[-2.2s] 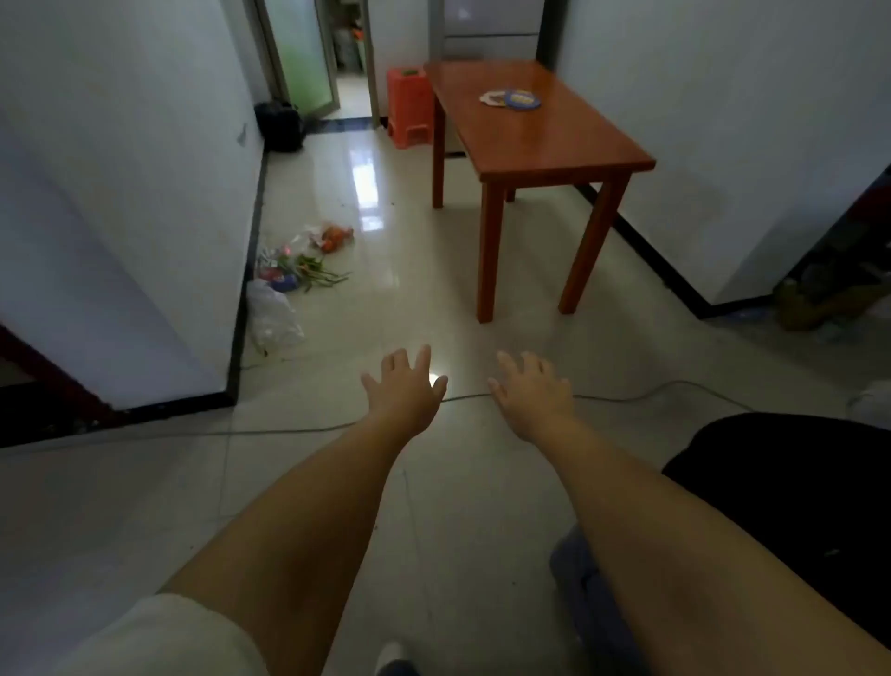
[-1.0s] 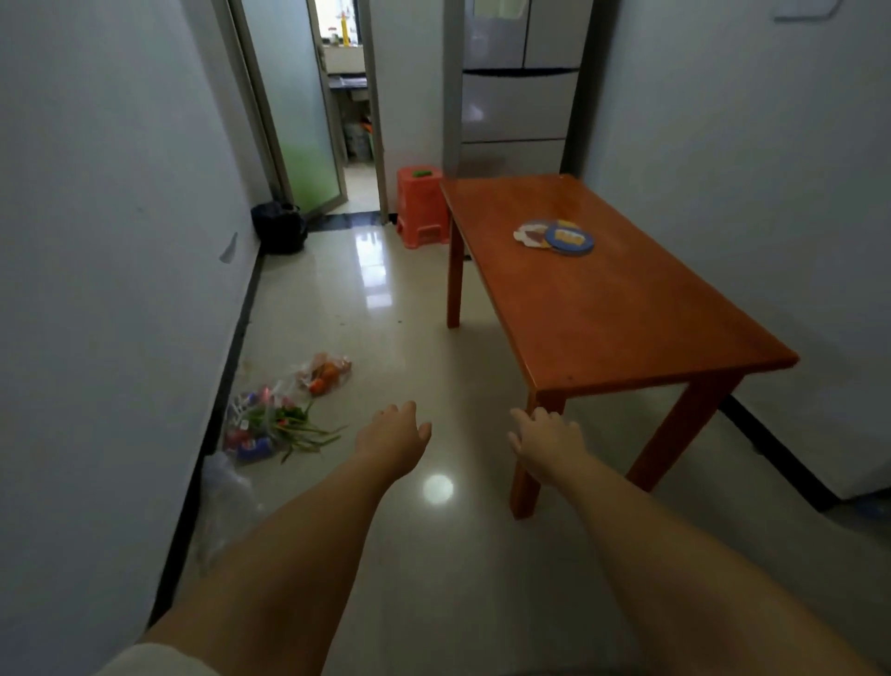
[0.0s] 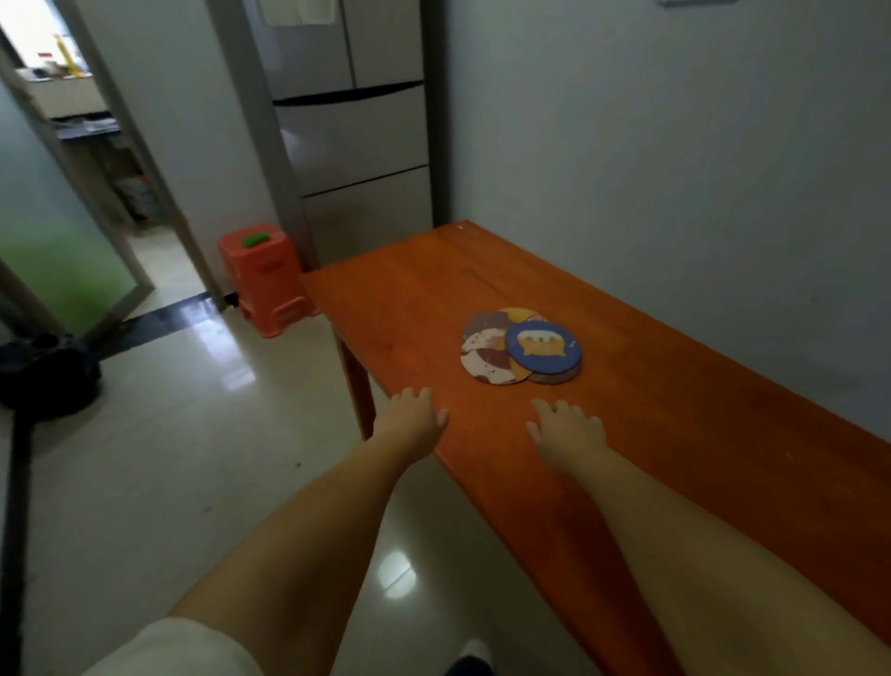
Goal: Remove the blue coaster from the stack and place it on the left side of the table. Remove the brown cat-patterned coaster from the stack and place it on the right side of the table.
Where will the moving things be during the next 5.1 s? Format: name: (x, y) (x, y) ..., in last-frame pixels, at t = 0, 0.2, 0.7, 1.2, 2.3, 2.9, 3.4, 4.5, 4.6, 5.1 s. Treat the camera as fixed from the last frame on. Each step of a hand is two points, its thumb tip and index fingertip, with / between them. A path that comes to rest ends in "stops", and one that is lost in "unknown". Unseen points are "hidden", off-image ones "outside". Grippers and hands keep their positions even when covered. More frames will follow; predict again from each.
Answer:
blue dog coaster: (543, 347) (543, 347) (538, 349) (540, 352) (369, 296) (380, 305) stops
brown cat "Meow" coaster: (493, 358) (493, 358) (493, 358) (493, 358) (493, 358) (493, 358) (494, 362) (596, 516) stops
left hand: (446, 409)/(425, 396) (467, 360)/(450, 352) (504, 342)/(499, 352) (507, 337)/(507, 331) (357, 284)/(355, 278) (390, 296)/(391, 289) (477, 336)/(477, 335) (576, 471)/(568, 463) (576, 471)/(569, 470) (518, 370)/(517, 368)
right hand: (529, 422)/(536, 403) (545, 378)/(553, 366) (567, 366)/(581, 365) (570, 364)/(581, 365) (399, 310)/(392, 301) (431, 309)/(437, 316) (535, 377)/(540, 386) (661, 562)/(656, 560) (659, 569)/(656, 569) (592, 421)/(597, 420)

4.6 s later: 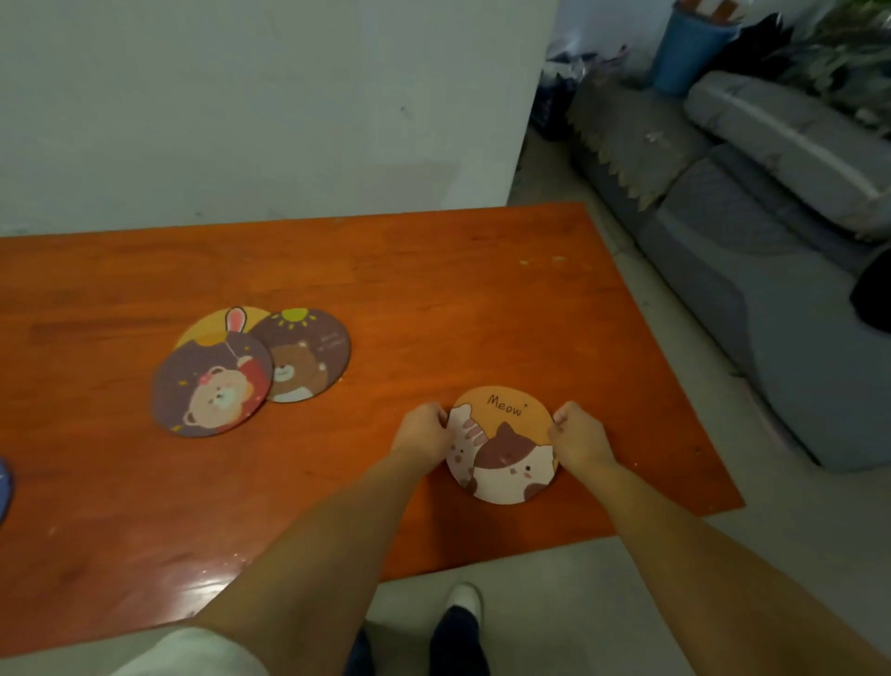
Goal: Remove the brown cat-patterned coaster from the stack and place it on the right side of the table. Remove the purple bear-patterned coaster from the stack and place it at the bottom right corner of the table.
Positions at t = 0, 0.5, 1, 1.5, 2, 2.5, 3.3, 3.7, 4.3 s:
purple coaster with pink bear and balloon: (212, 385) (212, 385) (217, 383) (343, 354) (674, 424) (711, 322) (606, 292) (586, 332) (585, 326)
left hand: (445, 422)/(443, 428) (295, 388)/(287, 384) (162, 385)/(163, 398) (295, 333)/(285, 342) (608, 392)/(602, 404) (648, 309)/(656, 318) (579, 325)/(592, 325) (571, 372)/(590, 374) (495, 247)/(491, 248)
right hand: (556, 424)/(557, 428) (417, 368)/(415, 361) (271, 355)/(270, 365) (402, 348)/(404, 352) (733, 419)/(750, 432) (756, 310)/(759, 316) (601, 258)/(598, 260) (568, 301)/(571, 297) (518, 191)/(511, 191)

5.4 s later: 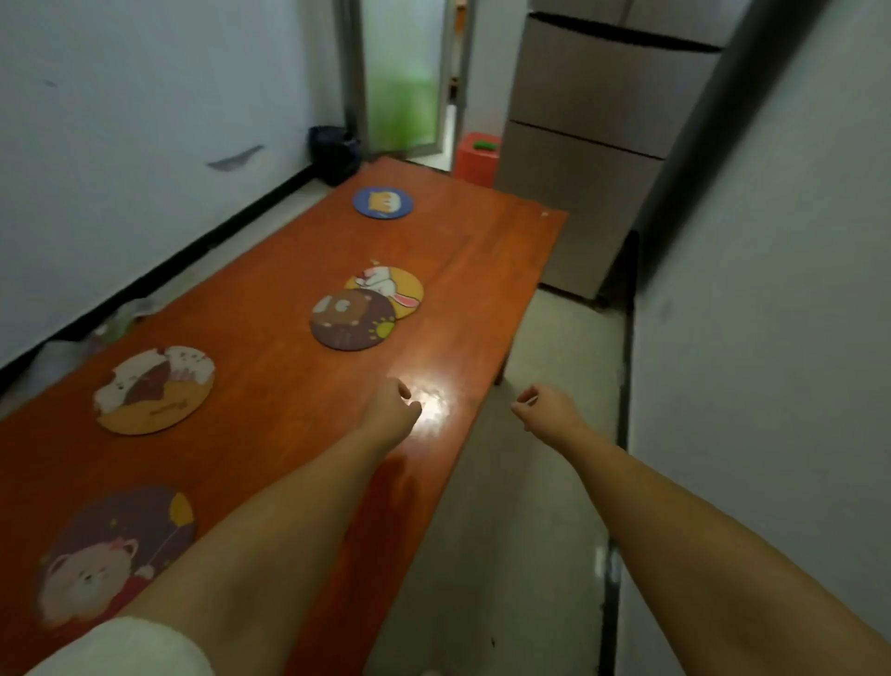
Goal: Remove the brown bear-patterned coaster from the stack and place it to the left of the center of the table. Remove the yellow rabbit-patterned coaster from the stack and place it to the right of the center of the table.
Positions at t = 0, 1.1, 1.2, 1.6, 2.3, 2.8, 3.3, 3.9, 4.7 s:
brown bear and sun coaster: (352, 319) (362, 324) (364, 323) (351, 359) (342, 488) (347, 472) stops
yellow rabbit coaster: (386, 291) (386, 291) (386, 291) (386, 291) (386, 291) (386, 291) (395, 303) (419, 282) (505, 256)
left hand: (417, 403)/(407, 401) (339, 345)/(319, 358) (342, 344)/(326, 357) (316, 385)/(322, 392) (300, 522)/(261, 533) (333, 361)/(318, 366) (374, 308)/(354, 322) (389, 287)/(390, 281) (488, 263)/(478, 270)
right hand: (513, 405)/(518, 409) (375, 304)/(379, 304) (375, 303)/(377, 302) (359, 331)/(362, 330) (354, 447)/(355, 430) (395, 310)/(398, 302) (410, 278)/(415, 277) (433, 261)/(428, 261) (509, 233)/(512, 235)

